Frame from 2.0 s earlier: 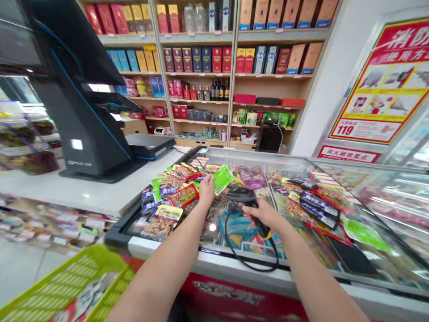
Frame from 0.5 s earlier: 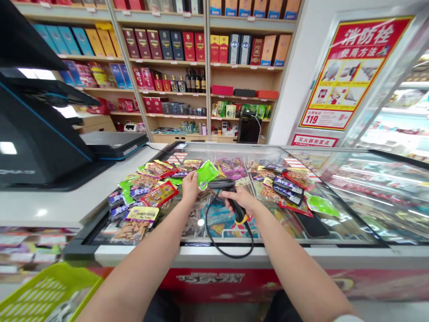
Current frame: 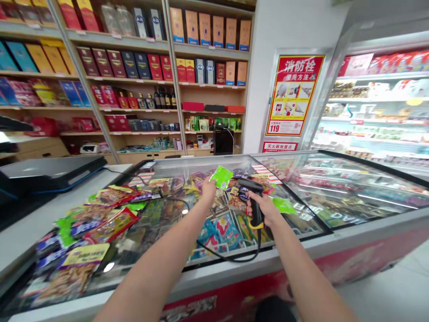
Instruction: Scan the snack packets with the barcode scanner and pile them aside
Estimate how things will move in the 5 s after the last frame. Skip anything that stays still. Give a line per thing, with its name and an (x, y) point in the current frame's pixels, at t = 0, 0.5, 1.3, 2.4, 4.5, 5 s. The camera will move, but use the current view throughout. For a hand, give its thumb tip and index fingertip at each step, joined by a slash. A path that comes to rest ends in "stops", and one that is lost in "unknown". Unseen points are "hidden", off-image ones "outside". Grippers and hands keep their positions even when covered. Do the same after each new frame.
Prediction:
black and yellow barcode scanner: (254, 199) (269, 200) (263, 200) (186, 211) (247, 201) (264, 203)
bright green snack packet: (222, 177) (229, 178) (238, 180) stops
clear snack packet with yellow label: (158, 185) hidden hidden (166, 185) hidden (239, 194)
right hand: (245, 193)/(248, 196) (262, 192)/(264, 196) (254, 193)/(255, 195) (172, 208)/(182, 213) (237, 195)/(240, 199) (255, 197)/(256, 199)

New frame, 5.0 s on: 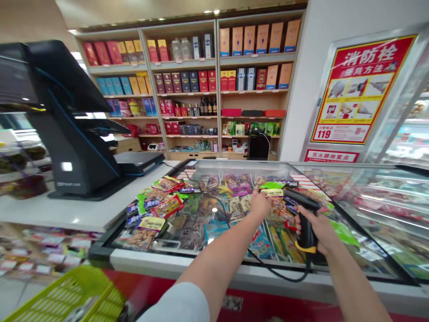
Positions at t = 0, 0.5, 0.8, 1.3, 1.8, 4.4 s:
black and yellow barcode scanner: (304, 216) (248, 224) (222, 232) (225, 215) (235, 201) (310, 209)
clear snack packet with yellow label: (147, 232) (147, 232) (149, 233) (155, 211) (202, 179) (280, 186)
left hand: (269, 199)/(267, 196) (193, 209)/(189, 202) (152, 240)/(139, 233) (156, 216)/(154, 214) (205, 180)/(202, 180) (284, 189)/(282, 187)
right hand: (294, 207)/(295, 210) (237, 215)/(240, 218) (210, 222)/(214, 225) (213, 209)/(217, 212) (223, 193)/(229, 198) (299, 198)/(300, 202)

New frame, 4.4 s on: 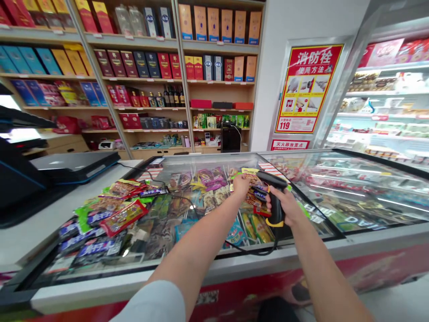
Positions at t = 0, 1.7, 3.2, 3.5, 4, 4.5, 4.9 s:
black and yellow barcode scanner: (274, 195) (202, 199) (203, 199) (230, 191) (275, 191) (269, 194) (219, 194)
clear snack packet with yellow label: (249, 177) (256, 183) (256, 183) (256, 183) hidden hidden hidden
red snack packet: (125, 217) (167, 180) (173, 183) (201, 182) (251, 167) (257, 182) (257, 182)
left hand: (254, 179)/(252, 177) (171, 181)/(169, 180) (174, 181)/(176, 182) (203, 181)/(202, 180) (252, 171)/(252, 172) (232, 178)/(231, 174) (161, 187)/(156, 186)
right hand: (265, 187)/(266, 190) (188, 196)/(195, 199) (191, 194)/(198, 200) (219, 185)/(225, 190) (265, 182)/(266, 186) (259, 186)/(261, 189) (207, 189)/(212, 194)

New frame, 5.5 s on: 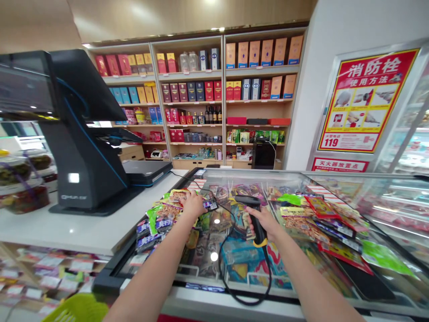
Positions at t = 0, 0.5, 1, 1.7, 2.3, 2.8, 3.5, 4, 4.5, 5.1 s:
black and yellow barcode scanner: (254, 216) (255, 215) (256, 218) (255, 217) (264, 212) (322, 215) (311, 218) (257, 213) (249, 217) (251, 216)
black and purple snack packet: (209, 205) (197, 183) (218, 194) (217, 192) (230, 195) (286, 196) (287, 205) stops
clear snack packet with yellow label: (182, 196) (182, 196) (182, 196) (182, 196) (182, 196) (182, 196) (182, 196) (184, 195) (187, 194) (216, 192)
left hand: (205, 210)/(202, 200) (195, 189)/(191, 184) (215, 193)/(212, 192) (213, 192)/(211, 192) (226, 194)/(223, 193) (281, 193)/(278, 193) (260, 199)/(257, 195) (181, 189)/(175, 188) (187, 195)/(183, 195) (215, 194)/(215, 191)
right hand: (244, 208)/(249, 214) (243, 209)/(248, 216) (243, 213)/(250, 221) (243, 213)/(251, 224) (252, 206)/(258, 214) (309, 206)/(313, 214) (300, 209)/(302, 218) (246, 206)/(251, 216) (238, 210)/(244, 219) (239, 212)/(245, 220)

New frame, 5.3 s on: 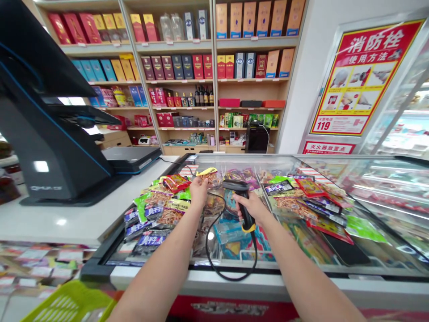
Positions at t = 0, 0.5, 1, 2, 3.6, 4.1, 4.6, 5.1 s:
black and yellow barcode scanner: (243, 200) (243, 201) (243, 201) (312, 200) (263, 206) (263, 206) (256, 204) (258, 205)
clear snack packet with yellow label: (209, 177) (210, 179) (211, 179) (279, 177) (283, 184) stops
red snack packet: (176, 182) (176, 182) (176, 182) (176, 182) (182, 182) (205, 171) (217, 173) (221, 174)
left hand: (207, 178)/(207, 175) (208, 180)/(208, 176) (208, 180)/(208, 178) (271, 176)/(267, 174) (187, 184)/(178, 179) (204, 171)/(203, 171) (216, 179)/(217, 177) (219, 180)/(221, 177)
right hand: (230, 196)/(237, 204) (230, 197)/(237, 205) (230, 197)/(237, 205) (301, 191)/(304, 200) (252, 197)/(258, 207) (252, 199)/(253, 204) (245, 202)/(249, 206) (245, 200)/(251, 209)

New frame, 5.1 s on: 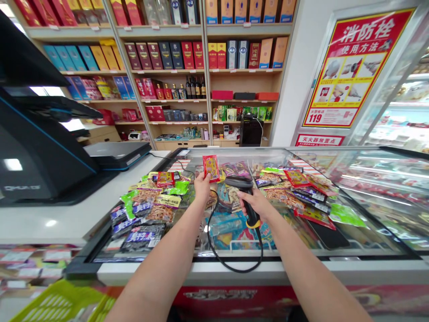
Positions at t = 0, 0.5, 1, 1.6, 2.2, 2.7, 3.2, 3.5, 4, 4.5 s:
black and yellow barcode scanner: (247, 198) (254, 194) (310, 196) (346, 197) (304, 197) (246, 202) (236, 204) (238, 205) (237, 198) (238, 198)
red snack packet: (211, 168) (211, 170) (268, 165) (279, 174) stops
red snack packet: (165, 179) (165, 179) (165, 179) (165, 179) (165, 179) (165, 179) (167, 178) (176, 162) (202, 168) (202, 169)
left hand: (210, 174)/(212, 171) (211, 175)/(212, 171) (268, 169)/(268, 167) (302, 222)/(310, 223) (239, 188)/(246, 180) (166, 179)/(153, 179) (176, 178)/(167, 174) (174, 168)/(172, 168) (201, 175)/(203, 171) (201, 175)/(203, 171)
right hand: (234, 193)/(241, 202) (244, 189)/(248, 195) (301, 187)/(300, 191) (341, 185)/(329, 189) (294, 188)/(292, 193) (237, 195)/(240, 200) (224, 198)/(228, 201) (229, 197)/(231, 202) (226, 193)/(231, 199) (225, 193)/(233, 203)

